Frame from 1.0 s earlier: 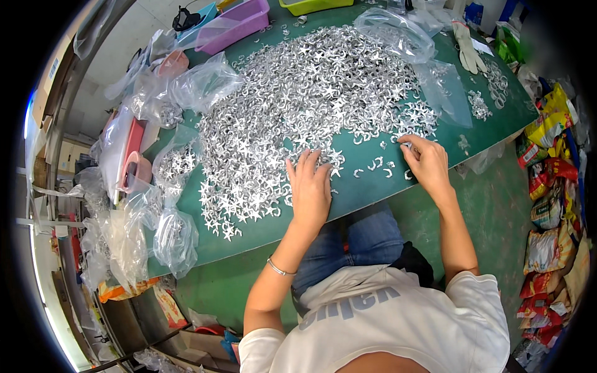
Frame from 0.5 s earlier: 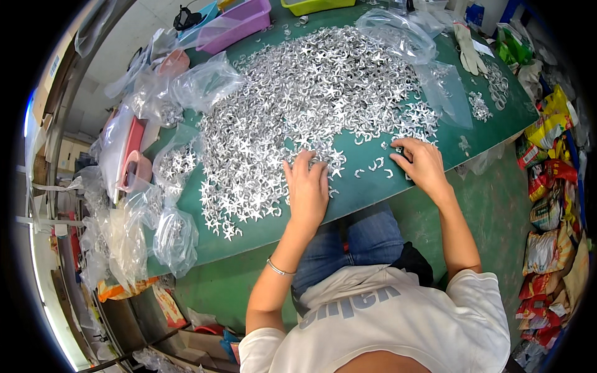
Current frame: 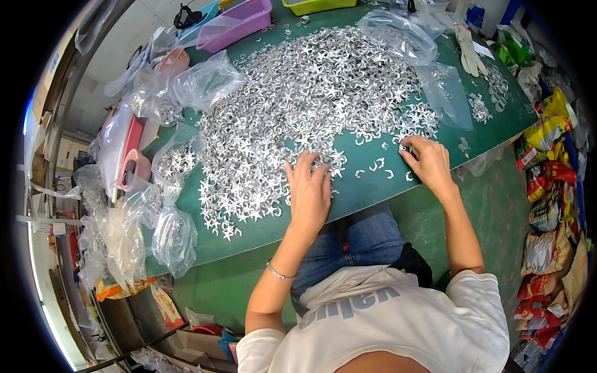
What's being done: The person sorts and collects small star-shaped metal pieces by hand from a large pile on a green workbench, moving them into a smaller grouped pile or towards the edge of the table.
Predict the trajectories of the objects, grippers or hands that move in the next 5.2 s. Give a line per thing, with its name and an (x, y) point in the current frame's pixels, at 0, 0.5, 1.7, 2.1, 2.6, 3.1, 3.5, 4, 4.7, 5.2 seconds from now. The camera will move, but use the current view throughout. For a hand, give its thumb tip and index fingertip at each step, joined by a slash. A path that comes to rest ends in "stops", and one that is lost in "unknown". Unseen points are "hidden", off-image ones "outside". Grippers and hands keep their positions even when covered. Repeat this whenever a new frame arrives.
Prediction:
bunch of small silver metal pieces: (404, 148) (387, 145) (450, 129) (500, 113) hidden hidden hidden hidden hidden hidden
silver crescent metal piece: (409, 176) (409, 176) (409, 176) (409, 176) (409, 176) (409, 176) hidden hidden (406, 171) (397, 173)
left hand: (327, 176)/(327, 168) (323, 179)/(325, 171) (319, 185)/(323, 177) (322, 182)/(325, 175) (319, 182)/(323, 175) (320, 182)/(324, 175) (320, 182)/(324, 175) (321, 185)/(324, 175) (364, 191)/(382, 167) (381, 218)/(392, 204)
right hand: (403, 152)/(406, 145) (385, 151)/(390, 145) (455, 118)/(443, 113) (509, 99)/(497, 95) (474, 94)/(474, 90) (400, 164)/(396, 148) (387, 170)/(383, 157) (386, 175)/(383, 159) (402, 181)/(401, 164) (387, 184)/(382, 163)

